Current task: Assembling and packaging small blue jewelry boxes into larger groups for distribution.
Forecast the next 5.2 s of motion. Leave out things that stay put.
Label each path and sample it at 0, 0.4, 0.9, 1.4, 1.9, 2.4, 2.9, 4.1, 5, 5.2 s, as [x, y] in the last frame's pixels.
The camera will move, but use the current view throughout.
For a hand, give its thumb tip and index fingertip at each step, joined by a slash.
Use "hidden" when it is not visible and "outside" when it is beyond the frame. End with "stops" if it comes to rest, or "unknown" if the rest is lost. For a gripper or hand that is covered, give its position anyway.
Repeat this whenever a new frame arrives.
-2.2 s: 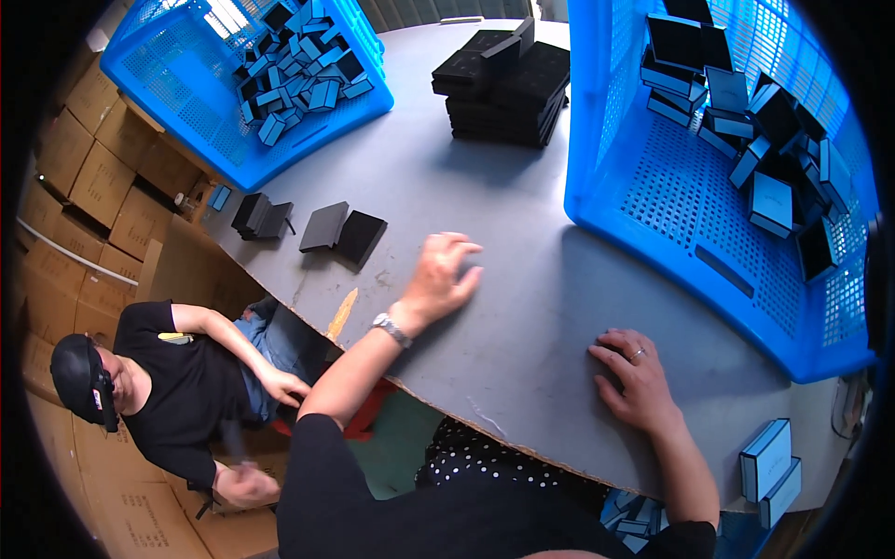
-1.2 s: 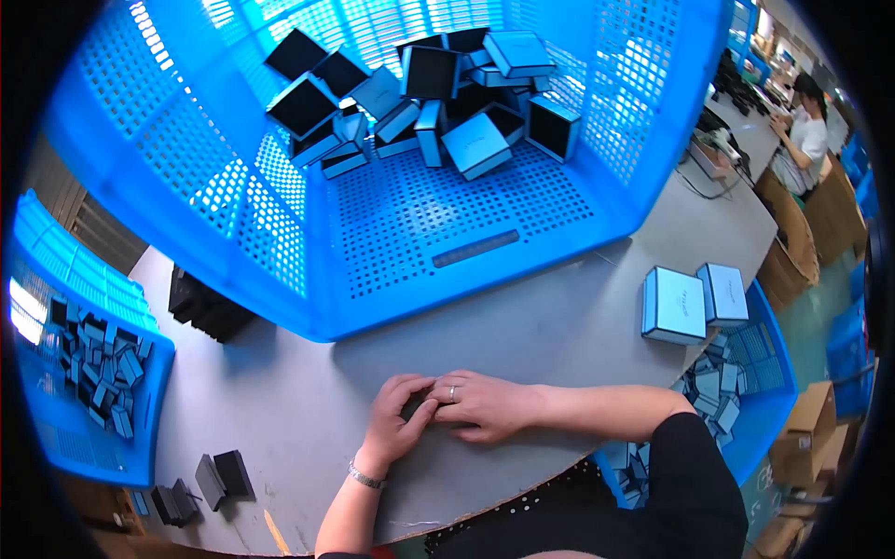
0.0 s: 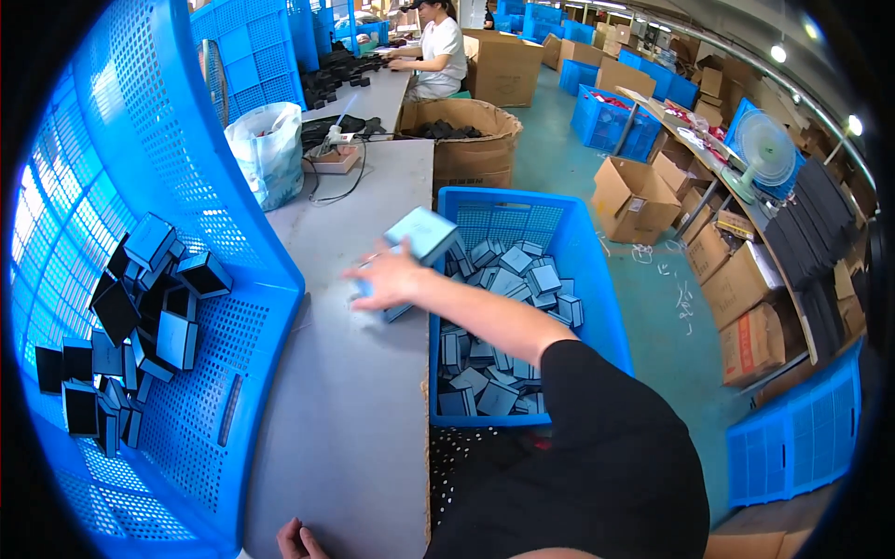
light blue box lid: [176, 340] [176, 340] [176, 340] [176, 340] [176, 340] [176, 340] [176, 340] [176, 340] [204, 399] outside
left hand: [302, 529]/[294, 520] [302, 527]/[299, 520] [305, 531]/[302, 525] [298, 527]/[293, 520] [303, 523]/[300, 519] [311, 510]/[303, 505] [308, 505]/[301, 501] outside outside outside
right hand: [353, 319]/[340, 282] [453, 251]/[451, 238] [290, 459]/[269, 453] [273, 453]/[265, 449] [278, 443]/[263, 440] [279, 427]/[264, 429] [274, 418]/[264, 422] [206, 377]/[176, 365] [224, 406]/[185, 385] [364, 538]/outside

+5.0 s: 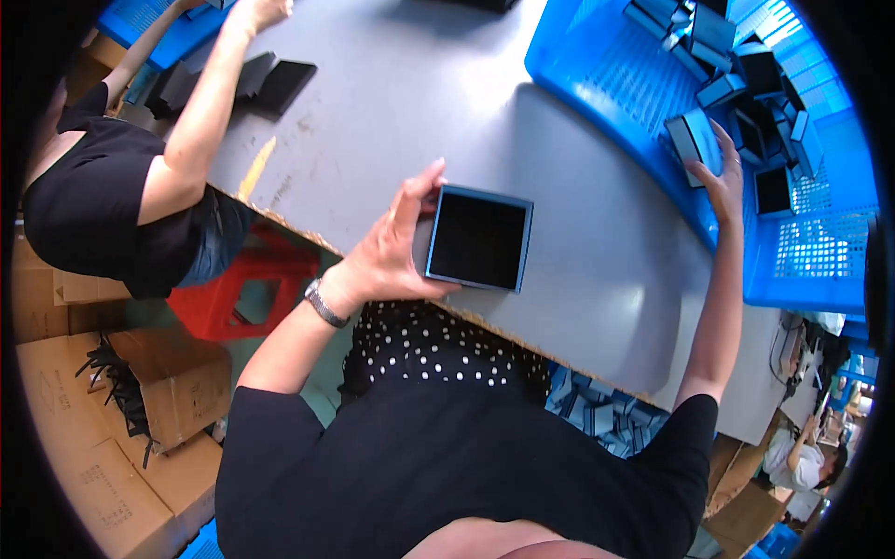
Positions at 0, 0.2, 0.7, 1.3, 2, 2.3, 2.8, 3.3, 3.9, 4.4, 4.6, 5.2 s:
blue box base with black insert: [480, 239] [469, 251] [488, 256] [719, 409] stops
light blue box lid: [694, 144] [510, 214] [495, 243] [724, 410] stops
blue box base with black insert: hidden [269, 33] [269, 33] [269, 33] [462, 61] [488, 65] [462, 58] [495, 198] [528, 230] [697, 362] stops
light blue box lid: [720, 91] [720, 91] [720, 91] [720, 91] [704, 65] [718, 77] [645, 180] [622, 260] [536, 222] [705, 363] stops
blue box base with black insert: hidden hidden hidden hidden [254, 28] [254, 28] [254, 28] [254, 28] [254, 28] [369, 41] [424, 126] [519, 219]
light blue box lid: [748, 133] [748, 133] [748, 133] [748, 133] [748, 133] [748, 133] [748, 133] [748, 133] [748, 133] [748, 133] [723, 123] [619, 261]
left hand: [454, 286]/[441, 163] [468, 283]/[439, 156] [472, 300]/[468, 176] [355, 153]/[344, 118] [470, 99]/[447, 43] [489, 104]/[475, 50] [468, 97]/[434, 40] [458, 249]/[448, 123] [455, 195]/[466, 92] [377, 62]/[380, 39] [427, 158]/[436, 141] [477, 254]/[521, 185]
right hand: [687, 166]/[706, 127] [536, 262]/[523, 173] [504, 291]/[467, 227] [702, 274]/[715, 261] [692, 77]/[705, 50] [698, 88]/[695, 67] [653, 150]/[635, 151] [585, 302]/[612, 210] [520, 273]/[509, 174] [725, 165]/[742, 162] [707, 136]/[715, 138] [590, 285]/[627, 226]

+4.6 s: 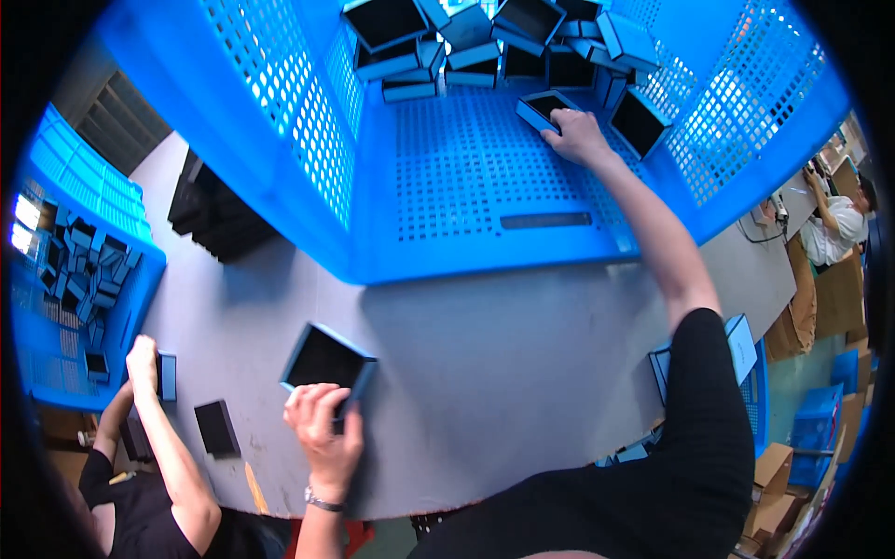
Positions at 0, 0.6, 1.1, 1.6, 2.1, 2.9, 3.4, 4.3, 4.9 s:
blue box base with black insert: [327, 370] [447, 415] [455, 413] [478, 428] [486, 431] [482, 438] [472, 422] [755, 341] [755, 341]
light blue box lid: [547, 112] [541, 405] [512, 358] [484, 436] [491, 426] [487, 435] [475, 420] [760, 338] [760, 338]
blue box base with black insert: [164, 377] [164, 377] [164, 377] [164, 377] [164, 377] [164, 377] [164, 377] [402, 405] [485, 416]
light blue box lid: [638, 123] [638, 123] [638, 123] [638, 123] [638, 123] [638, 123] [638, 123] [600, 121] [523, 373]
left hand: [349, 408]/[343, 395] [441, 451]/[424, 402] [449, 441]/[388, 365] [459, 451]/[413, 365] [462, 458]/[425, 368] [470, 454]/[430, 373] [441, 453]/[404, 360] [392, 426]/[379, 406] [469, 442]/[425, 363]
right hand: [545, 132]/[552, 125] [542, 403]/[534, 339] [515, 376]/[484, 296] [509, 452]/[449, 427] [512, 456]/[455, 421] [516, 473]/[457, 454] [498, 442]/[443, 421] [605, 144]/[600, 118] [522, 381]/[483, 317]

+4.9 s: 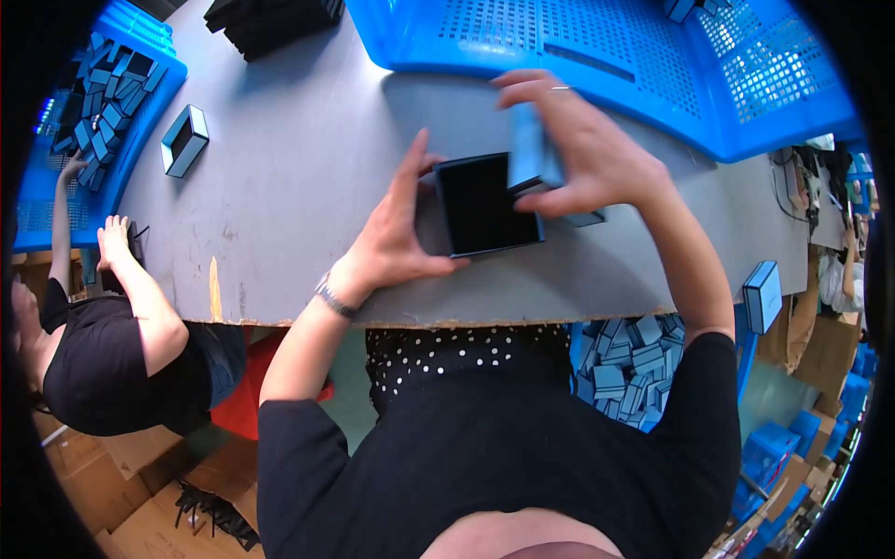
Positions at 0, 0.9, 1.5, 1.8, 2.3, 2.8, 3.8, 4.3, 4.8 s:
blue box base with black insert: [488, 204] [684, 265] stops
light blue box lid: [543, 158] [692, 263] stops
blue box base with black insert: [185, 140] [193, 142] [444, 202] [449, 206] [437, 260] [448, 255] [713, 281] stops
light blue box lid: hidden outside outside [599, 219] [466, 224] [457, 240] [718, 278] stops
blue box base with black insert: hidden [143, 166] [143, 166] [143, 166] [143, 166] [143, 166] [388, 163] [479, 184] [464, 182]
light blue box lid: hidden hidden hidden hidden hidden outside [534, 10] [475, 173] [433, 160]
left hand: [459, 259]/[434, 150] [231, 163]/[216, 154] [439, 278]/[420, 265] [436, 263]/[427, 215] [457, 284]/[390, 165] [425, 275]/[370, 168] [384, 215]/[357, 135] [465, 231]/[409, 103] [465, 241]/[434, 115]
right hand: [534, 194]/[510, 104] [647, 106]/[655, 95] outside [587, 150]/[580, 133] [484, 261]/[446, 151] [482, 279]/[437, 193] [565, 68]/[550, 18] [527, 232]/[457, 190] [525, 226]/[460, 183]

